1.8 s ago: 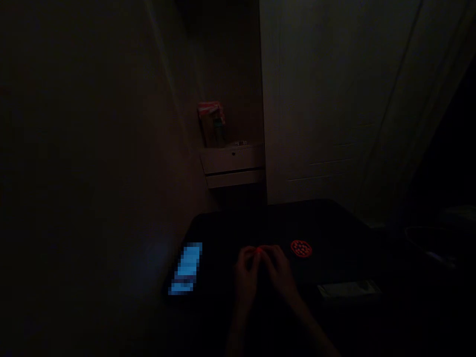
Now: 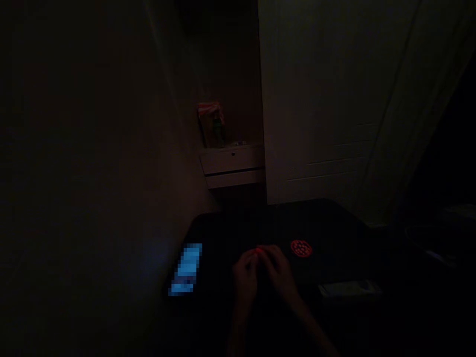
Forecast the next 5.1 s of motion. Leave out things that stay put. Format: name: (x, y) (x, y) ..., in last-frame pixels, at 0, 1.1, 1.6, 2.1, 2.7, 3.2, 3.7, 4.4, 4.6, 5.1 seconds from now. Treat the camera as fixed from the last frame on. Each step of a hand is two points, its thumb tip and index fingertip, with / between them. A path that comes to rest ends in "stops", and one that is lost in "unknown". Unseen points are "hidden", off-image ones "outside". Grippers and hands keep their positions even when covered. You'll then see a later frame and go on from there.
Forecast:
folded red paper: (258, 252) (258, 252) (258, 254) (258, 254) (255, 256) (253, 258) (255, 259) (251, 259) (251, 260) (257, 257)
left hand: (257, 253)/(259, 251) (256, 253)/(259, 252) (259, 254)/(260, 252) (253, 252)/(254, 255) stops
right hand: (262, 252)/(257, 249) (263, 252)/(259, 250) (265, 254)/(257, 246) (258, 255)/(256, 249) (261, 260)/(255, 249) (257, 261)/(253, 257) (261, 260)/(256, 261) (255, 264)/(251, 261) (257, 263)/(252, 261) (263, 259)/(257, 258)

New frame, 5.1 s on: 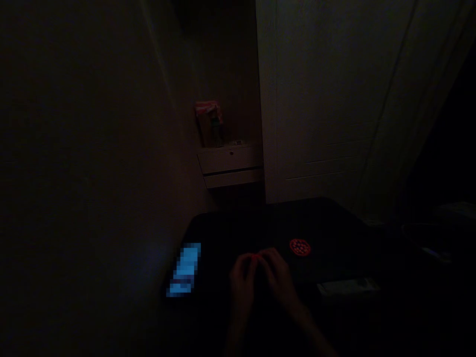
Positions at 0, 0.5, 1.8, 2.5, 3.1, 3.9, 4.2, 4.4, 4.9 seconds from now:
left hand: (255, 258)/(255, 257) (251, 258)/(251, 262) (256, 257)/(258, 258) (259, 263)/(261, 268) (259, 262)/(262, 267) (251, 258)/(254, 265) (248, 257)/(253, 260) (250, 257)/(252, 257) (251, 258)/(255, 263)
right hand: (262, 258)/(256, 258) (258, 260)/(252, 257) (261, 255)/(255, 257) (258, 257)/(256, 262) (260, 255)/(255, 254) (252, 265)/(249, 252) (253, 263)/(251, 253) (255, 262)/(252, 256) (255, 263)/(252, 268)

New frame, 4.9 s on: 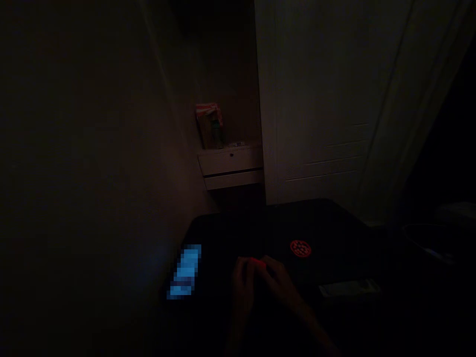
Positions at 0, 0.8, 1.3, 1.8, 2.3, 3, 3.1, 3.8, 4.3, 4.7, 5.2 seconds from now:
right hand: (256, 265)/(253, 270) (259, 264)/(256, 274) (257, 266)/(258, 278) (262, 256)/(264, 273) (261, 256)/(261, 264) (259, 259)/(257, 261) (260, 259)/(258, 261) (262, 259)/(260, 264) (260, 260)/(255, 257) (258, 261)/(257, 254) (259, 262)/(259, 266)

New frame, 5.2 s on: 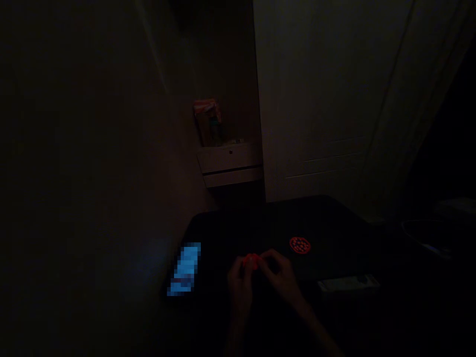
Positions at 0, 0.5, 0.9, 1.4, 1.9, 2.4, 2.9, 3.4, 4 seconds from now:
left hand: (252, 257)/(255, 267) (253, 257)/(256, 265) (256, 258)/(257, 263) (256, 260)/(257, 266) (256, 260)/(257, 266) (256, 259)/(256, 264) (251, 256)/(252, 255) (253, 256)/(253, 256) (256, 258)/(257, 258)
right hand: (258, 259)/(259, 262) (260, 257)/(260, 263) (260, 256)/(259, 261) (257, 258)/(255, 258) (259, 255)/(258, 260) (262, 251)/(261, 255) (264, 250)/(263, 252) (274, 246)/(271, 248) (258, 257)/(257, 250)

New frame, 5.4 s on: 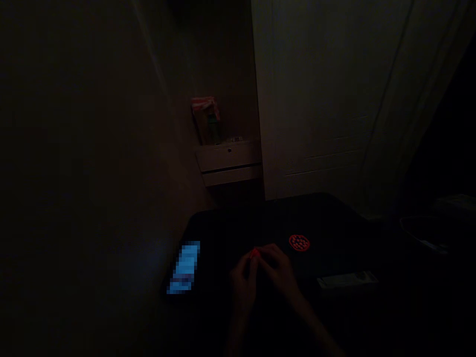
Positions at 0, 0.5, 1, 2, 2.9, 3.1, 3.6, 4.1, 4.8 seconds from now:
left hand: (256, 257)/(257, 252) (252, 254)/(255, 253) (250, 255)/(253, 257) (234, 250)/(238, 269) (250, 249)/(254, 252) (255, 250)/(258, 259) (255, 253)/(254, 256) (255, 255)/(254, 256) (257, 260)/(253, 260)
right hand: (257, 256)/(254, 251) (257, 260)/(253, 254) (255, 260)/(252, 257) (262, 256)/(258, 250) (259, 256)/(254, 250) (262, 255)/(256, 252) (259, 259)/(254, 261) (259, 260)/(253, 262) (262, 257)/(260, 260)

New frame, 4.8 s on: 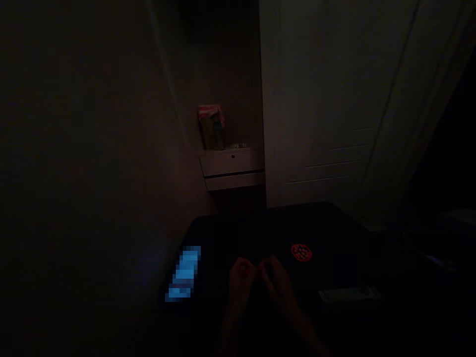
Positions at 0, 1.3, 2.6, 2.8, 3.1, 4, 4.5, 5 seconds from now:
left hand: (256, 268)/(253, 268) (258, 262)/(261, 262) (255, 261)/(258, 263) (256, 261)/(258, 265) (254, 261)/(257, 267) (251, 258)/(251, 256) (251, 259)/(251, 261) (252, 260)/(252, 262)
right hand: (262, 266)/(260, 269) (261, 263)/(256, 259) (260, 263)/(256, 264) (261, 264)/(256, 264) (261, 267)/(253, 266) (263, 262)/(257, 259) (262, 262)/(257, 261) (259, 263)/(257, 264)

